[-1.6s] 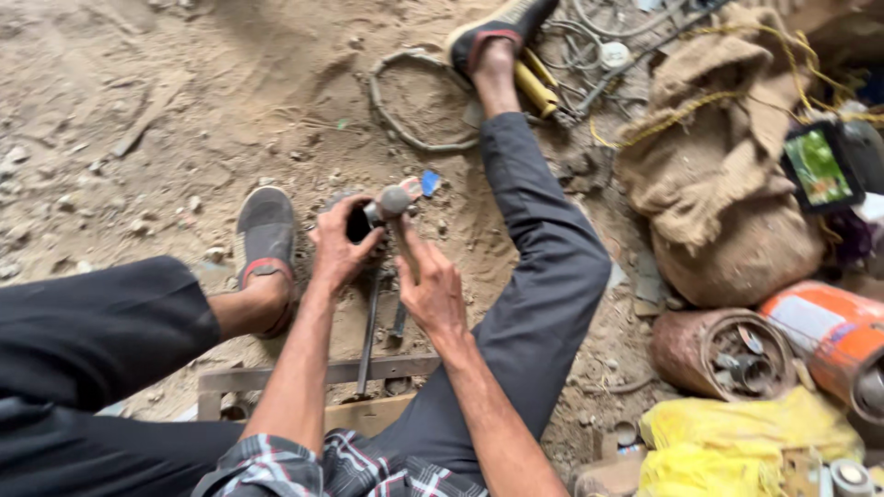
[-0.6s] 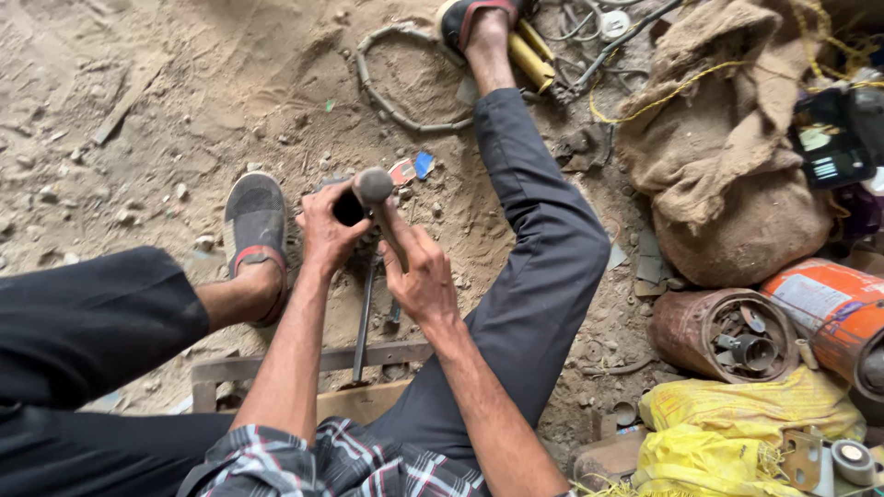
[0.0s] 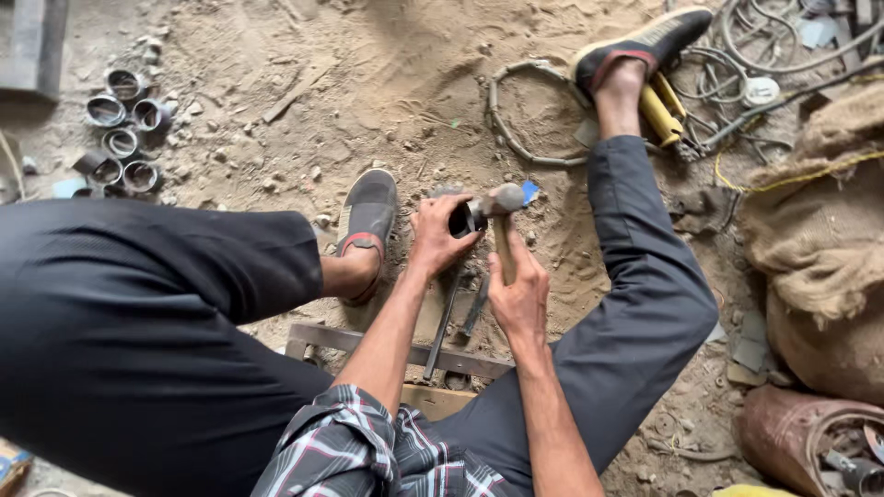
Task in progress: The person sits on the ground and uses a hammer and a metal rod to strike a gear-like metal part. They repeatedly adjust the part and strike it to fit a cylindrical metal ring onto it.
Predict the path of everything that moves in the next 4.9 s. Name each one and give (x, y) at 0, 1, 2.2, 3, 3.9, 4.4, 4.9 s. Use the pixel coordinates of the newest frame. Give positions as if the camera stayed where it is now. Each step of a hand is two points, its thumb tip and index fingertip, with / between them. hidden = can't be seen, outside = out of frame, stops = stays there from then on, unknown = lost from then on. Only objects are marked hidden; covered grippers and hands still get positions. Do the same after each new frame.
ball-peen hammer with wooden handle: (501, 229) (490, 233) (474, 236) stops
right hand: (491, 253)/(509, 213) (483, 256)/(497, 217) (472, 267)/(477, 222) (476, 267)/(487, 223) stops

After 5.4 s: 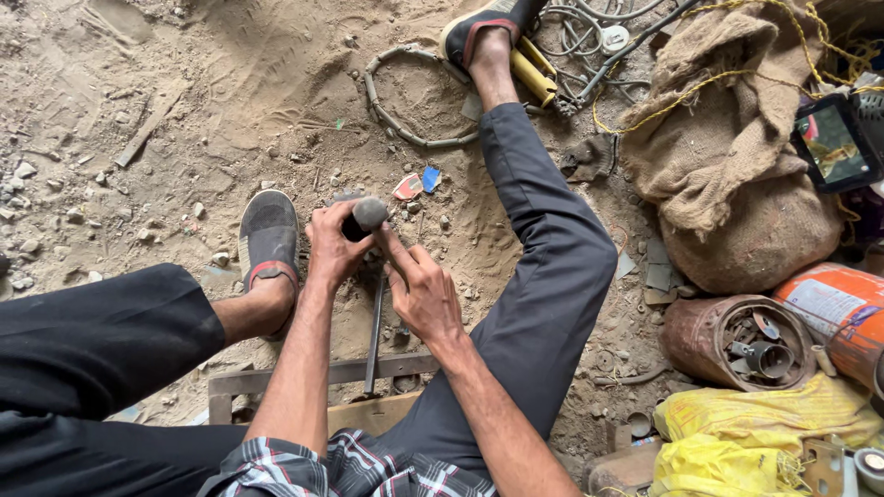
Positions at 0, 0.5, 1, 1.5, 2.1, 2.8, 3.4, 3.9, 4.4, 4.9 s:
ball-peen hammer with wooden handle: (385, 239) (390, 239) (387, 236) (392, 233) (417, 231) (409, 242) (376, 244) (386, 238) (394, 232) (407, 233)
cylindrical metal ring: (355, 225) (360, 224) (356, 223) (359, 223) (370, 222) (373, 230) (354, 231) (354, 227) (356, 227) (306, 187)
left hand: (381, 237)/(368, 206) (379, 237)/(365, 201) (380, 240)/(367, 206) (382, 241)/(367, 205) (389, 239)/(371, 203) (386, 248)/(371, 211) (379, 237)/(362, 211) (381, 240)/(361, 211) (384, 246)/(355, 202) (330, 193)/(291, 173)
right hand: (391, 269)/(386, 221) (392, 269)/(388, 225) (392, 263)/(391, 218) (401, 264)/(397, 219) (409, 256)/(415, 224) (403, 269)/(400, 223) (391, 275)/(380, 228) (394, 268)/(390, 222) (398, 262)/(399, 216) (400, 264)/(423, 233)

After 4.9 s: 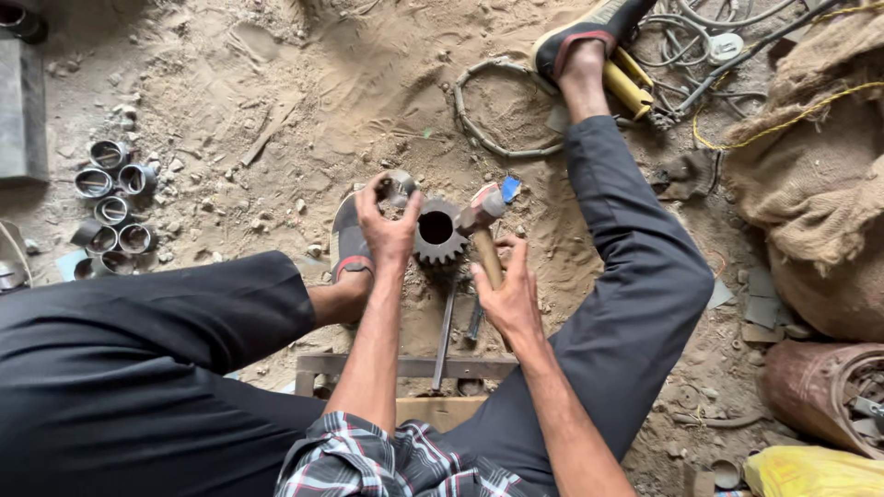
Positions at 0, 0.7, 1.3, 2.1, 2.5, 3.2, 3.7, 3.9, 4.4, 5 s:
ball-peen hammer with wooden handle: (483, 239) (448, 291) (448, 291) (448, 291) (448, 291) (417, 259) (422, 244) stops
cylindrical metal ring: (395, 189) (450, 205) (458, 212) (458, 213) (434, 232) (350, 236) (374, 242) (372, 243) (367, 244) (372, 236)
black smartphone: outside outside outside (698, 354) hidden hidden hidden hidden hidden hidden
left hand: (416, 196)/(384, 176) (456, 226)/(447, 184) (465, 233)/(454, 191) (464, 229)/(455, 189) (449, 245)/(428, 213) (375, 237)/(341, 219) (381, 261)/(362, 229) (382, 258)/(359, 229) (383, 254)/(351, 232) (385, 248)/(358, 218)
right hand: (476, 268)/(500, 239) (866, 179)/(851, 176) outside outside (423, 190)/(383, 184) (382, 264)/(415, 221) (407, 278)/(417, 236) (407, 277)/(417, 233) (404, 280)/(411, 239) (398, 279)/(391, 243)

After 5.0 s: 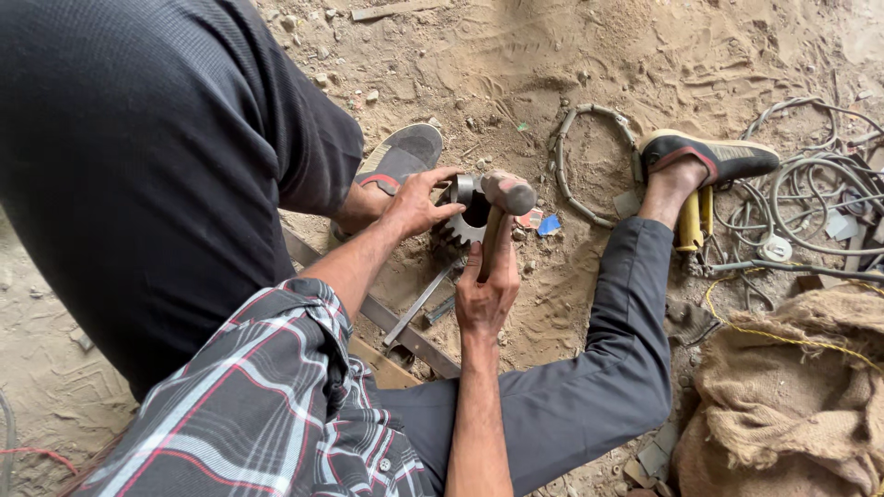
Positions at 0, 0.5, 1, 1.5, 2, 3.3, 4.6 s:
ball-peen hammer with wooden handle: (496, 228) (493, 235) (483, 234) (484, 235) (483, 234) (482, 235) (487, 258)
cylindrical metal ring: (460, 191) (454, 196) (450, 177) (457, 186) (450, 172) (446, 177) (433, 165)
left hand: (463, 208)/(461, 167) (455, 216)/(462, 170) (453, 198)/(455, 156) (457, 204)/(459, 169) (455, 184)/(454, 153) (434, 167)/(454, 159) (438, 162)/(440, 157)
right hand: (478, 243)/(514, 212) (474, 257)/(518, 225) (466, 255)/(503, 225) (467, 255)/(496, 229) (467, 255)/(496, 229) (467, 263)/(489, 257) (471, 284)/(480, 297)

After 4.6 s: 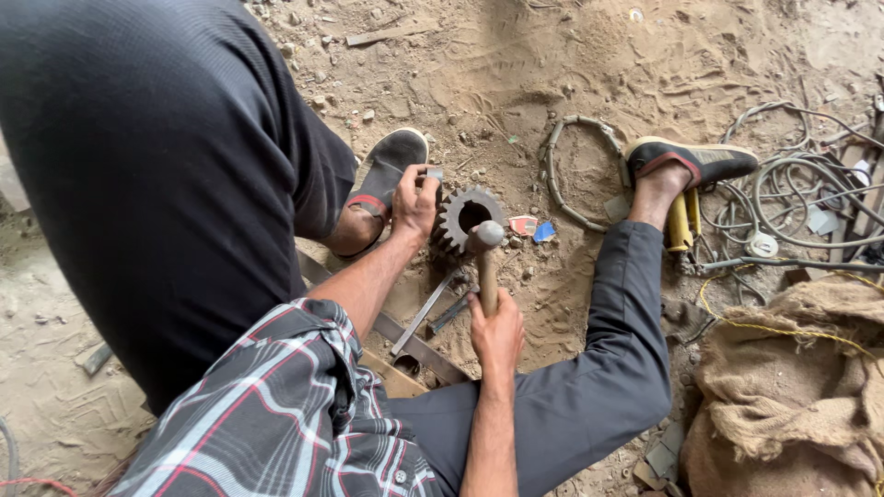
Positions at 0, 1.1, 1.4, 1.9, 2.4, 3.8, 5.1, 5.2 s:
ball-peen hammer with wooden handle: (486, 268) (511, 247) (502, 251) (499, 252) (498, 249) (492, 237) (504, 242) (501, 243)
cylindrical metal ring: (430, 179) (445, 191) (446, 194) (449, 199) (448, 199) (461, 205) (452, 203) (450, 201)
left hand: (435, 175)/(436, 171) (437, 184)/(447, 178) (444, 187)/(448, 182) (449, 194)/(451, 187) (451, 204)/(447, 192) (458, 225)/(450, 174) (457, 215)/(455, 186) (454, 207)/(454, 181)
right hand: (473, 294)/(482, 307) (487, 267)/(495, 282) (480, 274)/(491, 283) (475, 271)/(487, 278) (476, 272)/(485, 284) (484, 257)/(478, 277) (499, 262)/(489, 285) (497, 260)/(488, 288)

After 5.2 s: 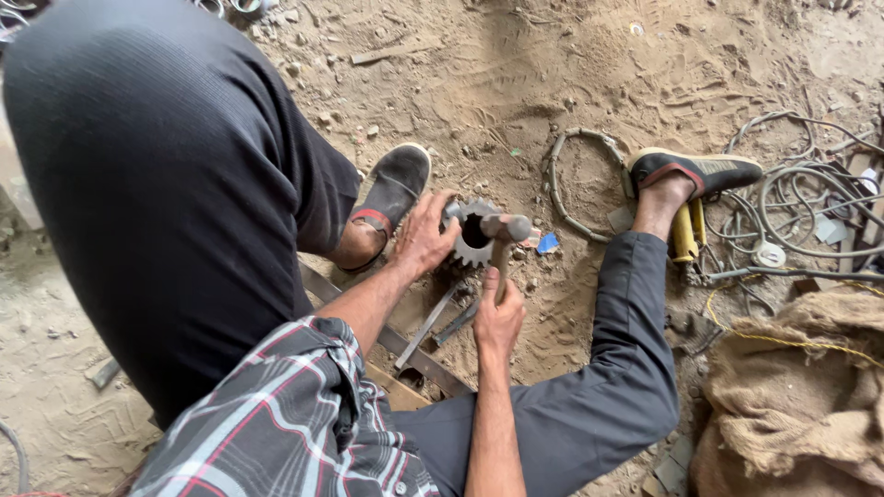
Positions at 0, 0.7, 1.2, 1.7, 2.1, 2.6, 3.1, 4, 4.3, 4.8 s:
ball-peen hammer with wooden handle: (500, 255) (480, 255) (479, 254) (490, 255) (487, 251) (492, 256) (513, 255) (497, 258) stops
left hand: (453, 220)/(453, 194) (461, 235)/(455, 199) (459, 237)/(456, 201) (463, 236)/(454, 196) (466, 238)/(457, 196) (463, 237)/(455, 195) (463, 235)/(455, 192) (454, 227)/(447, 187) (451, 230)/(448, 190) (453, 240)/(454, 200)
right hand: (495, 273)/(487, 300) (474, 272)/(471, 299) (474, 271)/(470, 297) (485, 271)/(477, 300) (481, 274)/(479, 294) (487, 277)/(481, 282) (503, 277)/(493, 296) (496, 273)/(490, 301) stops

